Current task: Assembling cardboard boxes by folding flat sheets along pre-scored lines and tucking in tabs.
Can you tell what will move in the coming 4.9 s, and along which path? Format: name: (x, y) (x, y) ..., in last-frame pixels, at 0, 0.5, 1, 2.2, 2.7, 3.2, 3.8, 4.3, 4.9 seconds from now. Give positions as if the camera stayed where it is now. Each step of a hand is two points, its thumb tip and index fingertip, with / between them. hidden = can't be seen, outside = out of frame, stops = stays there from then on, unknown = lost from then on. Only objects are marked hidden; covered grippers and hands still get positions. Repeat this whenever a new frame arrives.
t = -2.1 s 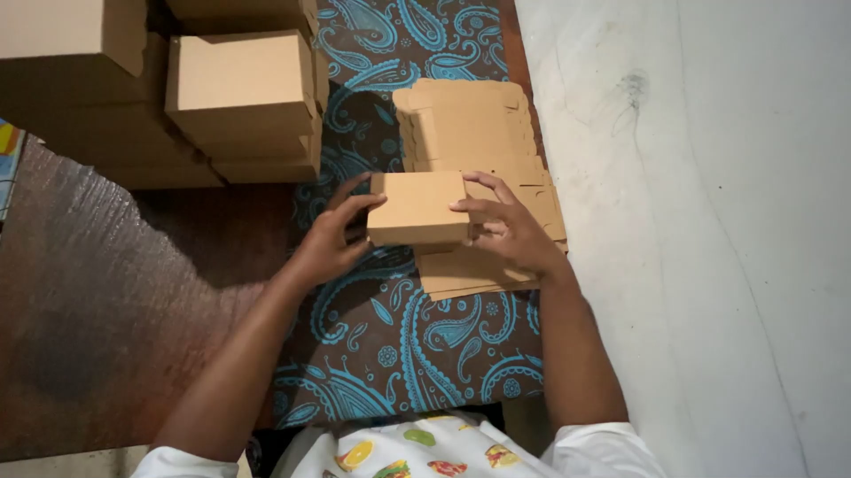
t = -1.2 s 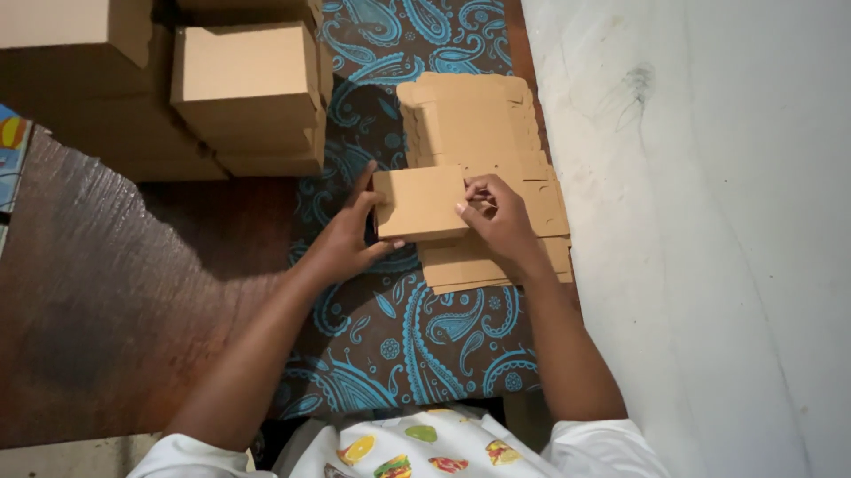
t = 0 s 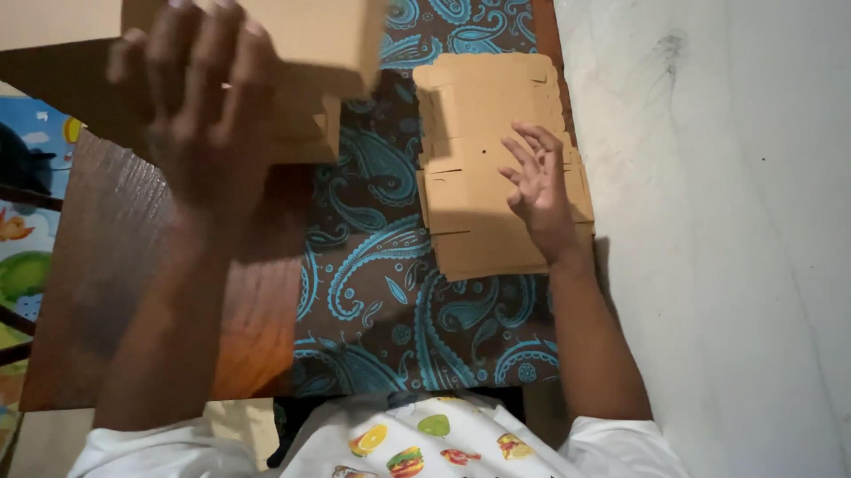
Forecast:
assembled brown cardboard box: (259, 42) (241, 48) (236, 17) stops
die-cut cardboard box sheet: (495, 165) (495, 165) (495, 165) (495, 165) (495, 165) (495, 165) (495, 165) (496, 160) (599, 73)
left hand: (255, 34)/(254, 28) (257, 92)/(240, 11) (421, 223)/(417, 213) (412, 206)/(414, 204) (414, 206)/(416, 204) (409, 207)/(410, 206) (409, 206)/(411, 204) (435, 242)/(430, 245) (459, 281)/(472, 233)
right hand: (513, 193)/(524, 130) (478, 213)/(485, 163) (479, 280)/(455, 218) (476, 275)/(444, 232) (478, 273)/(447, 228) (479, 266)/(450, 223) (485, 256)/(466, 225) (496, 242)/(495, 238) (708, 36)/(704, 40)

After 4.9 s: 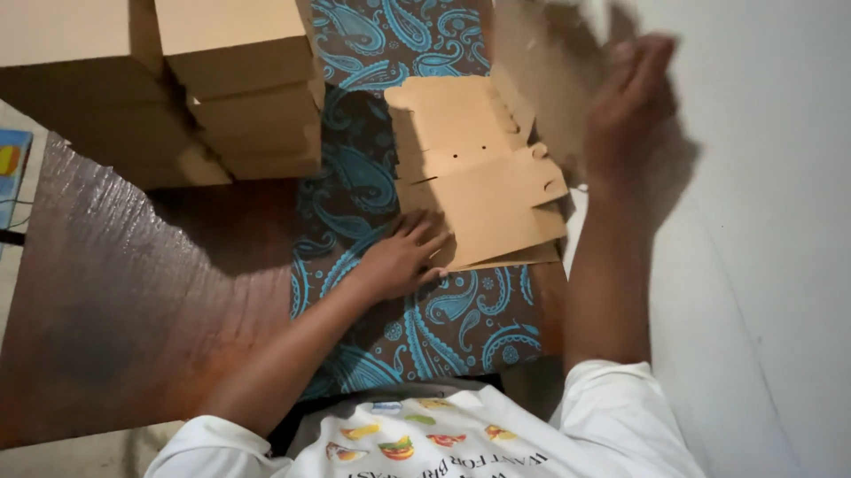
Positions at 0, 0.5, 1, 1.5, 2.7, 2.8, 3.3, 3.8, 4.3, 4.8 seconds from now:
die-cut cardboard box sheet: (558, 80) (585, 104) (428, 205) (420, 205) (416, 226) (417, 226) (414, 229) (413, 229) (415, 223) (415, 221)
left hand: (446, 273)/(453, 230) (426, 229)/(430, 201) (383, 226)/(372, 171) (352, 278)/(362, 244) (407, 173)/(410, 144) (407, 183)/(406, 133) (409, 181)/(407, 158) (403, 184)/(403, 137) (445, 191)/(446, 161) (446, 193)/(457, 164)
right hand: (635, 50)/(631, 54) (663, 172)/(704, 130) (495, 264)/(498, 229) (483, 278)/(482, 244) (453, 141)/(444, 122) (454, 140)/(441, 135) (423, 168)/(420, 163) (445, 149)/(437, 130) (453, 125)/(457, 113) (447, 128)/(454, 115)

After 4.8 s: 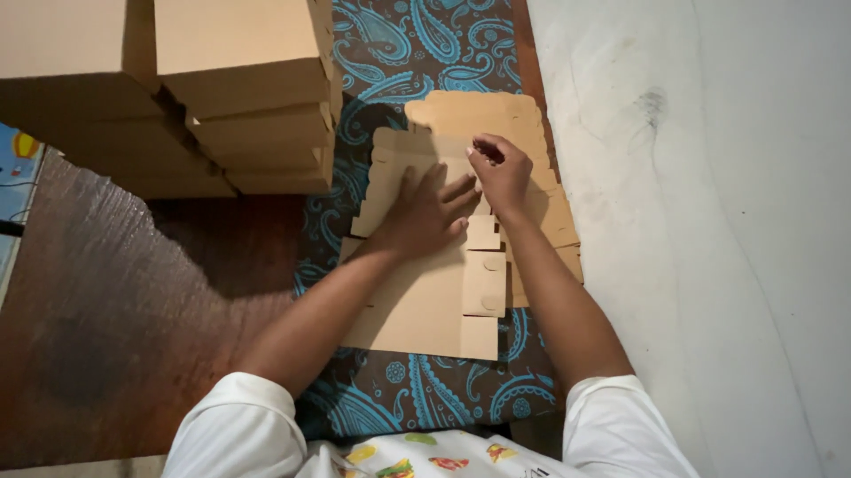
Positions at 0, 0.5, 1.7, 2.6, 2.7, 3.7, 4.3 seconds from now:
die-cut cardboard box sheet: (425, 246) (425, 248) (425, 248) (425, 247) (425, 248) (435, 259) (441, 258)
left hand: (461, 224)/(475, 192) (463, 223)/(469, 170) (467, 222)/(479, 170) (466, 210)/(474, 166) (466, 210)/(474, 167) (384, 159)/(385, 155) (402, 164)/(403, 164)
right hand: (467, 151)/(476, 137) (476, 158)/(466, 145) (483, 157)/(490, 144) (475, 159)/(483, 152) (474, 158)/(482, 154) (435, 205)/(435, 179) (423, 232)/(413, 180)

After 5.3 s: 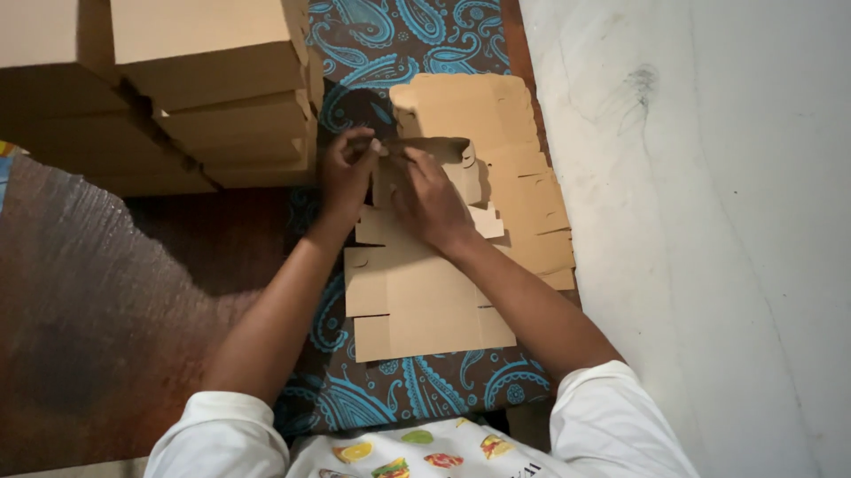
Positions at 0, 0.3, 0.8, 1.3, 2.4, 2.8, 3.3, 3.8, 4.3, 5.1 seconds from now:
die-cut cardboard box sheet: (425, 247) (424, 247) (426, 248) (425, 248) (422, 250) (417, 236) (420, 223) (413, 207) (414, 207) (415, 214)
left hand: (375, 143)/(372, 132) (377, 146)/(377, 139) (369, 145)/(363, 137) (373, 143)/(366, 140) (382, 152)/(372, 153) (362, 142)/(358, 137) (453, 277)/(451, 218) (445, 256)/(445, 209) (443, 255)/(446, 202) (442, 252)/(466, 208)
right hand: (395, 188)/(399, 164) (388, 191)/(385, 145) (386, 187)/(385, 151) (385, 186)/(377, 153) (390, 193)/(387, 145) (408, 162)/(409, 128) (472, 205)/(479, 165) (480, 191)/(485, 161) (473, 195)/(464, 185) (473, 205)/(471, 187)

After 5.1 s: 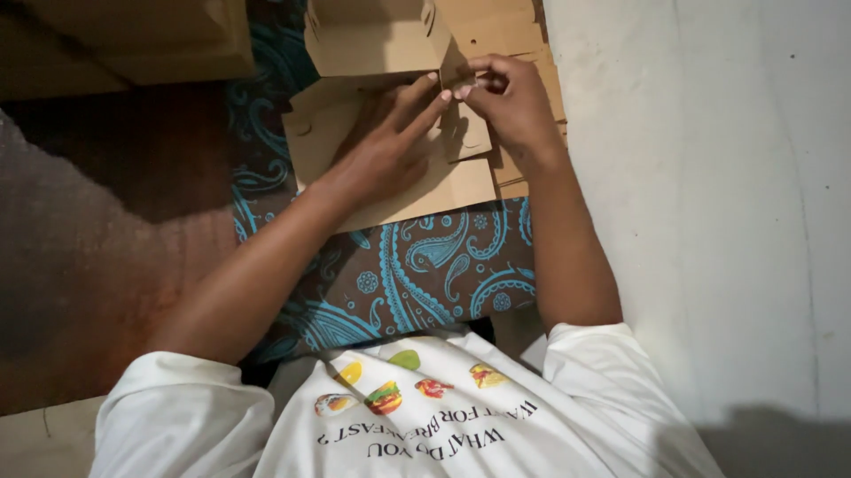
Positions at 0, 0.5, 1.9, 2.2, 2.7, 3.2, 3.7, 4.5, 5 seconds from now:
die-cut cardboard box sheet: (386, 109) (384, 113) (391, 120) (400, 122) (393, 120) (390, 115) (385, 118) stops
left hand: (421, 156)/(447, 98) (417, 155)/(453, 97) (317, 111)/(305, 118) (337, 106)/(319, 117) (350, 128)/(340, 112) (290, 118)/(284, 95) (313, 108)/(305, 86) (314, 106)/(300, 89) (323, 112)/(322, 89)
right hand: (456, 94)/(453, 69) (446, 87)/(455, 69) (462, 98)/(450, 68) (383, 146)/(370, 123) (365, 166)/(341, 109) (355, 141)/(354, 98) (343, 167)/(341, 134) (349, 157)/(330, 107) (340, 164)/(329, 104)

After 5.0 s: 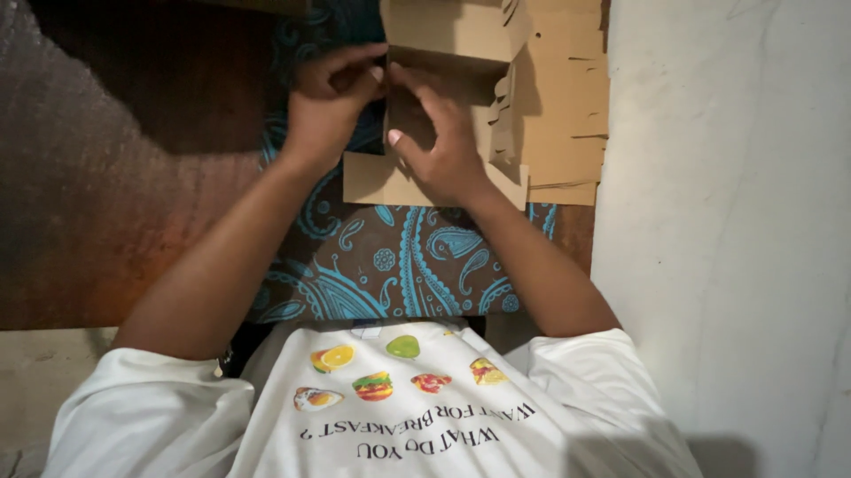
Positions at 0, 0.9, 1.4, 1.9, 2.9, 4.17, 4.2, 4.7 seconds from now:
die-cut cardboard box sheet: (441, 93) (445, 93) (450, 88) (453, 75) (449, 73) (438, 63) (437, 60) (444, 55)
left hand: (381, 74)/(385, 49) (528, 195)/(544, 176) (510, 122)/(502, 123) (507, 139)/(507, 116) (507, 121)/(521, 87) (381, 84)/(363, 90) (382, 83)/(361, 91) (396, 95)/(392, 94)
right hand: (390, 133)/(393, 67) (518, 117)/(518, 73) (522, 108)/(515, 85) (516, 105)/(521, 87) (519, 102)/(512, 108) (406, 144)/(410, 144) (409, 142)/(415, 142) (414, 123)/(414, 100)

